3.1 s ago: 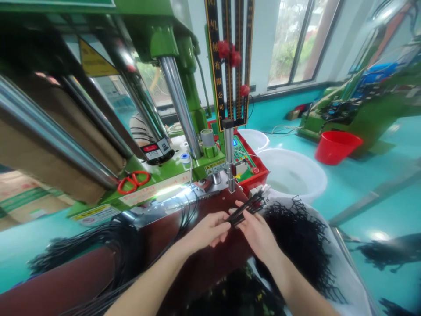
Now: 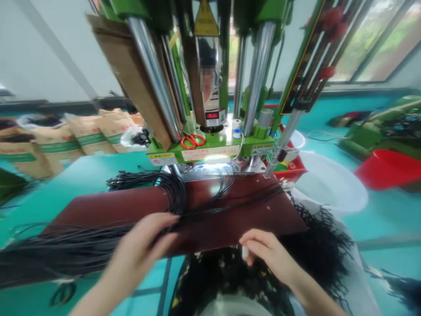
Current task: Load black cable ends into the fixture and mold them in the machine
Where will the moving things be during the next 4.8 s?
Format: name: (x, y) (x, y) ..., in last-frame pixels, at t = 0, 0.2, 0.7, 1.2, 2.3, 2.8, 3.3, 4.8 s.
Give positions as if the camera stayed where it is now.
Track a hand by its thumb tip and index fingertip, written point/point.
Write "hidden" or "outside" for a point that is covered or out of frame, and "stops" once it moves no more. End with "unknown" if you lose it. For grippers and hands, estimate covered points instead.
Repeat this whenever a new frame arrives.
bunch of black cables with metal ends: (220, 207) (254, 197) (259, 191) (267, 231) (253, 235) (239, 234) (244, 247) (245, 248)
metal fixture bar: hidden hidden hidden hidden hidden (251, 171) (263, 191) (262, 195)
left hand: (202, 229)/(210, 212) (250, 211)/(249, 194) (250, 197)/(252, 194) (262, 269)/(263, 253) (260, 203)/(263, 214) (244, 196)/(244, 205) (264, 209)/(261, 217) (266, 208)/(263, 217)
right hand: (247, 242)/(243, 245) (250, 246)/(246, 251) (269, 209)/(262, 205) (266, 202)/(260, 213) (243, 200)/(231, 197) (249, 181)/(244, 180) (274, 206)/(266, 201) (273, 207)/(267, 199)

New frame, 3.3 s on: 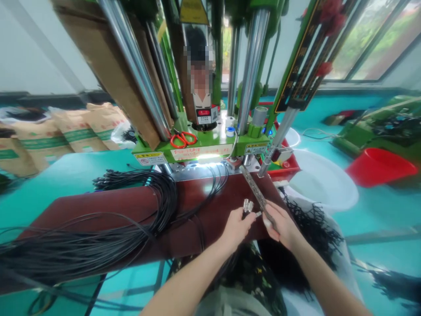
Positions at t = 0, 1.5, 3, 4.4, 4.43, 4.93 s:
bunch of black cables with metal ends: (234, 250) (235, 252) (230, 246) (226, 240) stops
metal fixture bar: (255, 191) (254, 195) (250, 198) (243, 203) (243, 204) (241, 207)
left hand: (256, 211)/(252, 218) (258, 210)/(254, 218) (235, 196)/(240, 208) (235, 198)/(232, 210) (235, 199)/(232, 210) (229, 200)/(226, 215)
right hand: (265, 207)/(258, 202) (265, 208)/(259, 199) (261, 209)/(255, 201) (257, 215)/(251, 205) stops

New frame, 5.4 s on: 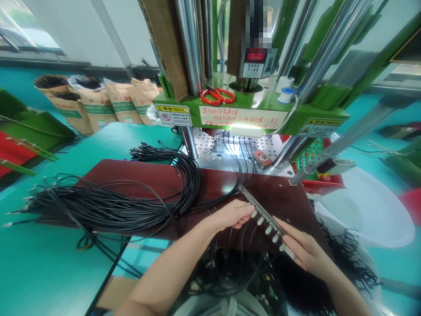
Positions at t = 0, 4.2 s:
bunch of black cables with metal ends: (243, 244) (245, 220)
metal fixture bar: (265, 216) (275, 213)
bunch of black cables with molded ends: (241, 173) (254, 170)
left hand: (258, 207)/(247, 216) (256, 152)/(263, 154)
right hand: (282, 236)/(270, 218) (268, 135)/(263, 141)

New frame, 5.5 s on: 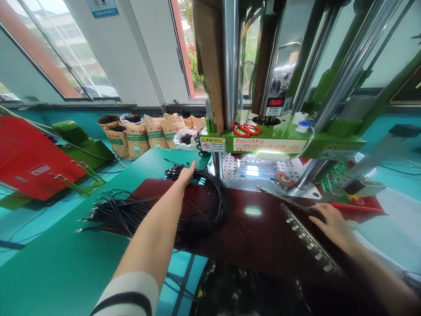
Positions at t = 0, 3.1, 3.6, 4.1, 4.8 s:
bunch of black cables with metal ends: (273, 255) (257, 199) (260, 200) (262, 199) (260, 202)
metal fixture bar: (309, 239) (258, 171) (260, 171) stops
left hand: (196, 163)/(194, 172) (254, 168)/(253, 169) (246, 167)/(247, 166) (253, 165)/(252, 167) (258, 164)/(256, 164)
right hand: (313, 216)/(312, 210) (264, 167)/(263, 173) (276, 170)/(274, 169) unknown

